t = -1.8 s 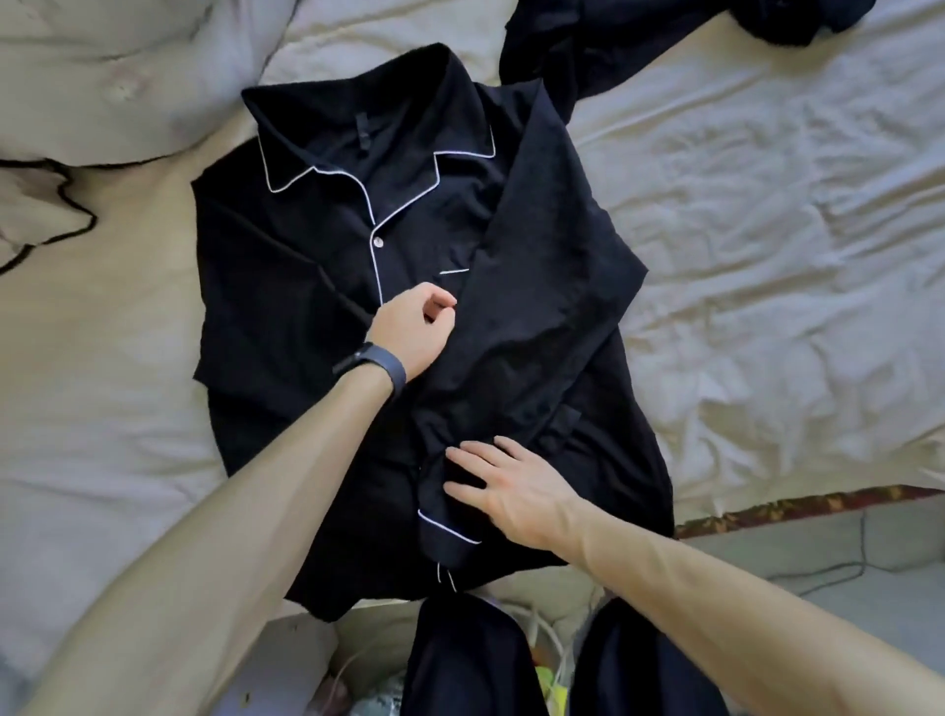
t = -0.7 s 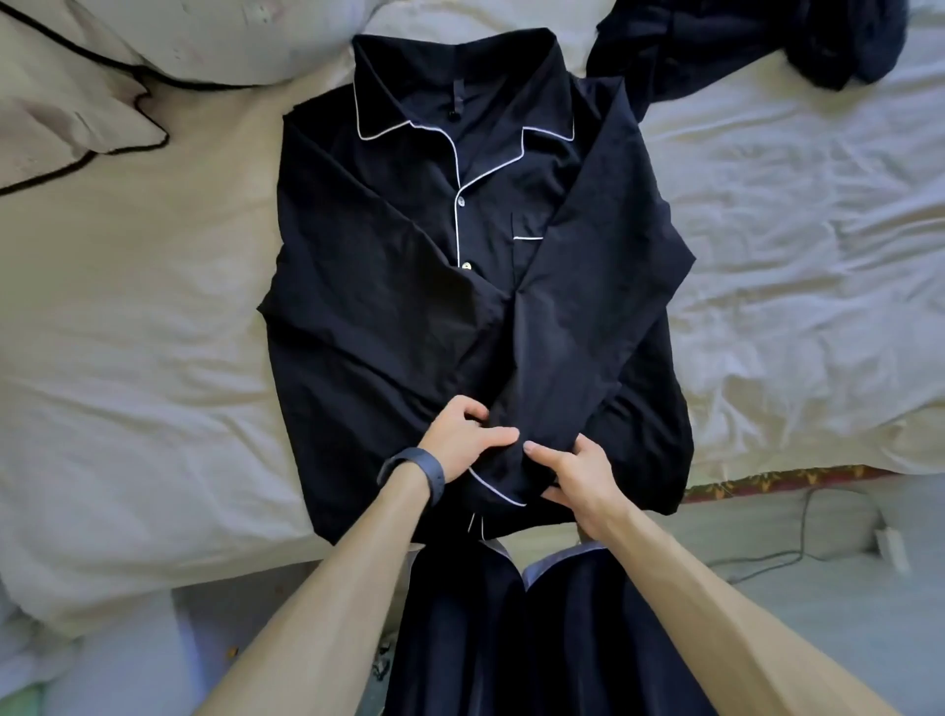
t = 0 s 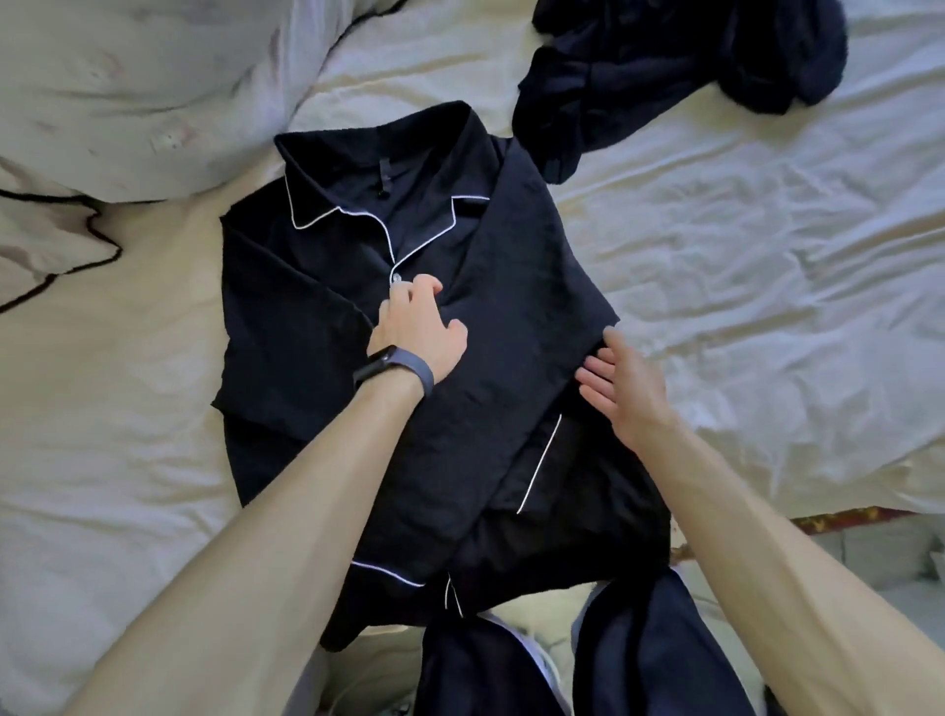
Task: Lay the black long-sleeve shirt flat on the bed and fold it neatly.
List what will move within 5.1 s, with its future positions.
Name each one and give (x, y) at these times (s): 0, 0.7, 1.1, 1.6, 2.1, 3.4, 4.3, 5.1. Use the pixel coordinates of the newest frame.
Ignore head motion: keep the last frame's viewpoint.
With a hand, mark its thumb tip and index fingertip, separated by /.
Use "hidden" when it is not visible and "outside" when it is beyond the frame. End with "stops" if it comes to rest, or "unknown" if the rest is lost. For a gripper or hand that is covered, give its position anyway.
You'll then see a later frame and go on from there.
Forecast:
black long-sleeve shirt with white piping: (443, 381) (447, 344) (451, 343) (450, 366) (429, 382) (416, 394) (427, 449) (426, 617)
left hand: (456, 319)/(439, 288) (502, 200)/(492, 201) (516, 174)/(527, 162) (454, 277)/(439, 252) (366, 523)/(354, 517) (303, 613)/(259, 613) (311, 670)/(320, 677) outside
right hand: (601, 330)/(586, 351) (555, 298)/(550, 315) (575, 320)/(576, 308) (569, 311)/(579, 329) (412, 551)/(431, 592) (603, 514)/(668, 492) (666, 575)/(680, 583) outside/(774, 714)

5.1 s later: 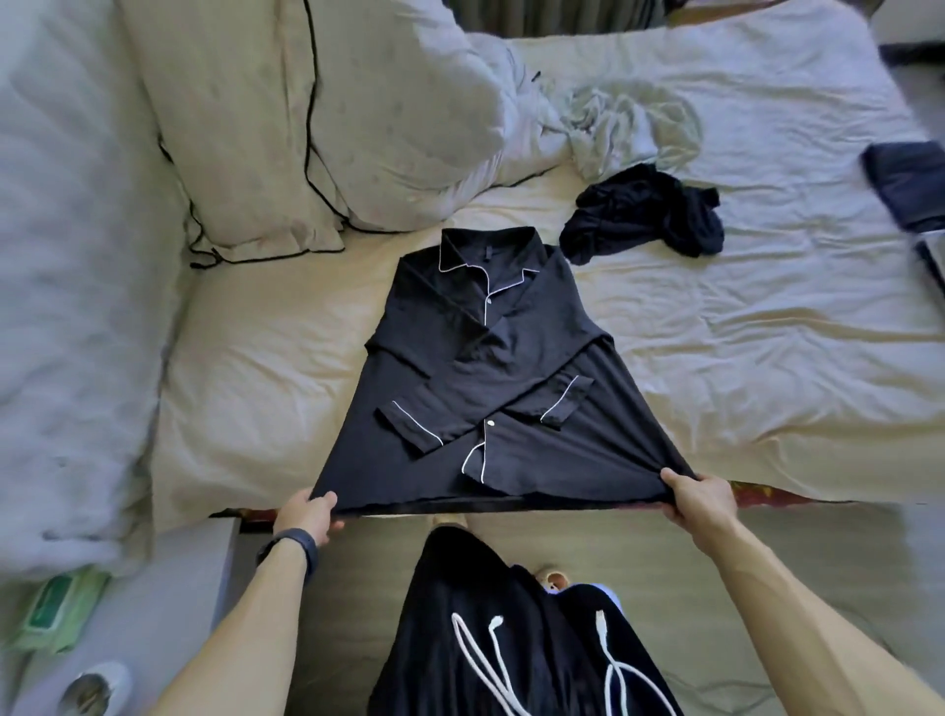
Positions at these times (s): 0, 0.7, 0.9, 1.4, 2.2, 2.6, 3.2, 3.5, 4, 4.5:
black long-sleeve shirt with white piping: (492, 372) (489, 342) (485, 331) (487, 336) (491, 333) (490, 332) (490, 333) (490, 326) (491, 324) (491, 317)
left hand: (328, 495)/(332, 495) (325, 403)/(341, 394) (344, 363)/(356, 355) (393, 327)/(380, 329) (439, 366)/(445, 352) (457, 358)/(461, 342) (469, 334)/(465, 333) (469, 334)/(460, 328) (475, 324)/(483, 324) (471, 301)/(484, 300)
right hand: (664, 474)/(667, 481) (672, 394)/(662, 390) (643, 353)/(633, 350) (580, 324)/(600, 330) (560, 372)/(557, 353) (529, 372)/(534, 354) (521, 352)/(531, 348) (529, 344)/(525, 331) (516, 335)/(507, 330) (507, 303)/(500, 296)

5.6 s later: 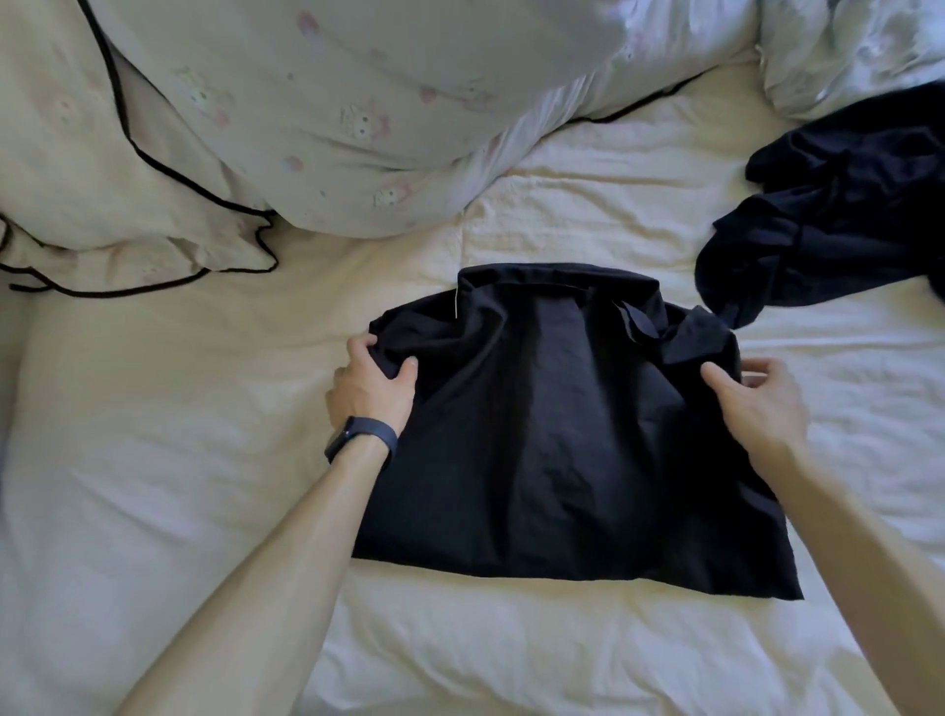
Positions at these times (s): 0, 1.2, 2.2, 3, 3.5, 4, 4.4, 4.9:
black long-sleeve shirt with white piping: (561, 435) (550, 419) (539, 414) (552, 418) (543, 408) (552, 422) (575, 428) (599, 440)
left hand: (413, 358)/(375, 345) (380, 304)/(348, 280) (540, 373)/(527, 323) (454, 360)/(431, 311) (435, 408)/(416, 367) (648, 562)/(631, 490) (757, 556)/(759, 532) (715, 510)/(724, 511)
right hand: (705, 361)/(724, 367) (736, 321)/(775, 313) (564, 372)/(574, 327) (590, 404)/(612, 352) (650, 454)/(668, 407) (808, 520)/(811, 472) (854, 586)/(847, 528) (800, 438)/(771, 451)

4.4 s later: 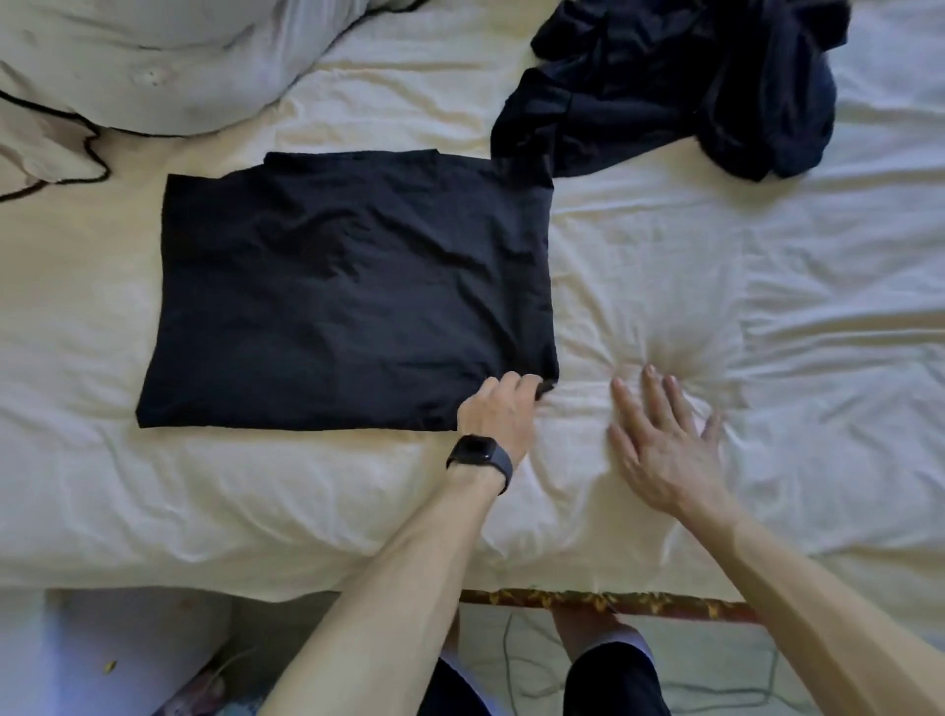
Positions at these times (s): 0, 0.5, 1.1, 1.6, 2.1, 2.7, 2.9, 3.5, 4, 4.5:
black long-sleeve shirt with white piping: (354, 292) (346, 288) (304, 291) (246, 306) (219, 299) (198, 296) (176, 291) (230, 290) (261, 295) (230, 292)
left hand: (527, 400)/(535, 382) (441, 339)/(450, 340) (337, 337)/(348, 336) (153, 397)/(172, 398) (147, 405)/(154, 411) (147, 409)/(157, 408) (148, 402)/(135, 372) (207, 330)/(217, 286) (229, 276)/(218, 232) (171, 388)/(140, 356)
right hand: (616, 423)/(622, 377) (531, 277)/(532, 302) (471, 215)/(481, 208) (220, 225)/(235, 191) (211, 242)/(225, 206) (120, 249)/(152, 213) (155, 274)/(170, 247) (259, 296)/(291, 261) (280, 296)/(308, 245) (279, 385)/(317, 377)

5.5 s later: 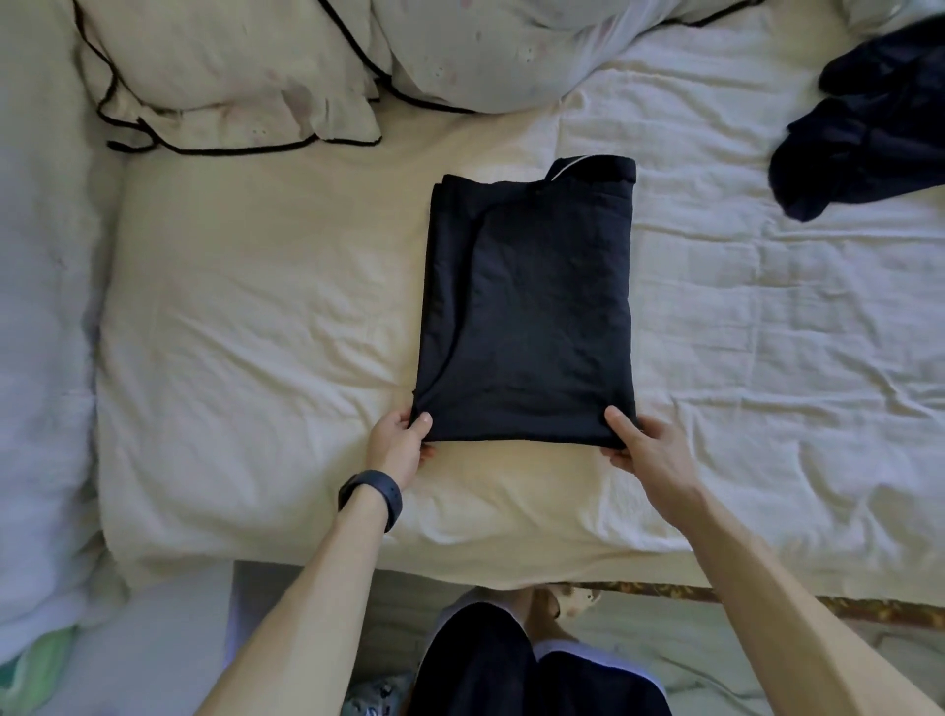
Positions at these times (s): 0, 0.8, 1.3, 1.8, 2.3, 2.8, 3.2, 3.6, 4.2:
black long-sleeve shirt with white piping: (529, 310) (540, 510) (542, 422) (528, 400) (537, 393) (534, 392) stops
left hand: (422, 414)/(422, 413) (418, 646)/(441, 614) (438, 379)/(447, 388) (434, 344)/(427, 363) (469, 354)/(435, 324) (527, 403)/(509, 356) (471, 381)/(436, 346) (445, 369)/(400, 342) (440, 390)/(436, 380)
right hand: (610, 406)/(603, 418) (659, 670)/(647, 621) (649, 390)/(647, 401) (618, 330)/(614, 355) (632, 333)/(653, 338) (559, 369)/(569, 327) (579, 356)/(630, 323) (610, 348)/(650, 335) (611, 385)/(613, 358)

